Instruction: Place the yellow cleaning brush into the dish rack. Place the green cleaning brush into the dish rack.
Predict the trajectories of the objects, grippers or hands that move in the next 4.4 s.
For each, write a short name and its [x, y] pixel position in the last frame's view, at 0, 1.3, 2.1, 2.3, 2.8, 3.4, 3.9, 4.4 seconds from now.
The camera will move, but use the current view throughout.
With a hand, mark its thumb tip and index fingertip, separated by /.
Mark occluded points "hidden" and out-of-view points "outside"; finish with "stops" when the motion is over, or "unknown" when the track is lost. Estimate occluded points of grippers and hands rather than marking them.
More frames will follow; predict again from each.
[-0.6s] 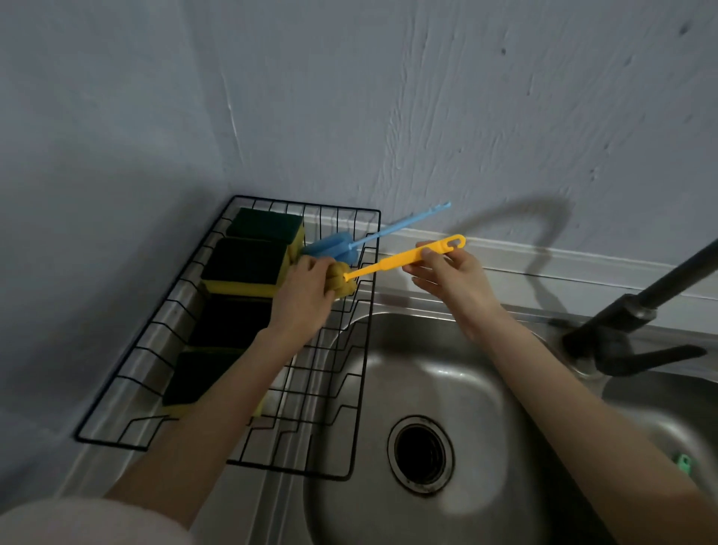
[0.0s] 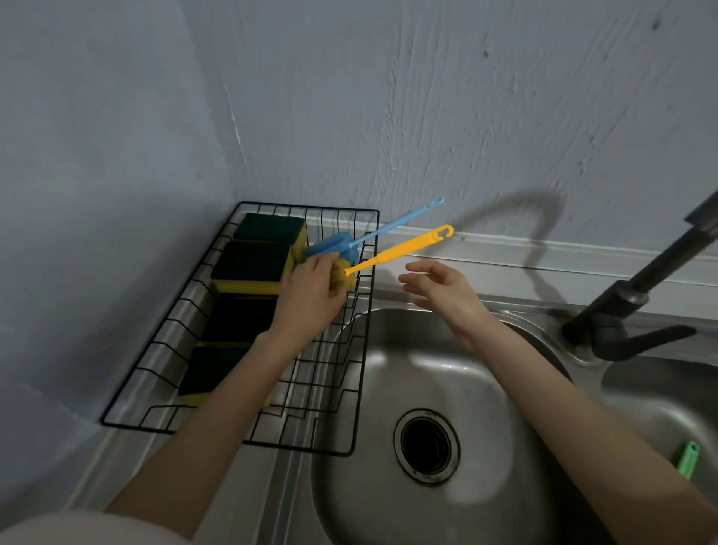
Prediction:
green cleaning brush: [687, 463] [687, 463] [669, 491] [671, 488] [701, 449] [603, 417] [432, 316] [384, 290]
left hand: [347, 283]/[336, 249] outside/[712, 465] [703, 540]/[664, 503] [698, 535]/[662, 494] outside/[696, 446] [591, 487]/[573, 418] [361, 360]/[370, 307] [330, 324]/[335, 286]
right hand: [409, 277]/[403, 268] outside/[700, 433] [652, 481]/[660, 476] [658, 479]/[661, 477] [706, 433]/[706, 437] [651, 386]/[658, 403] [491, 296]/[497, 307] [415, 272]/[414, 278]

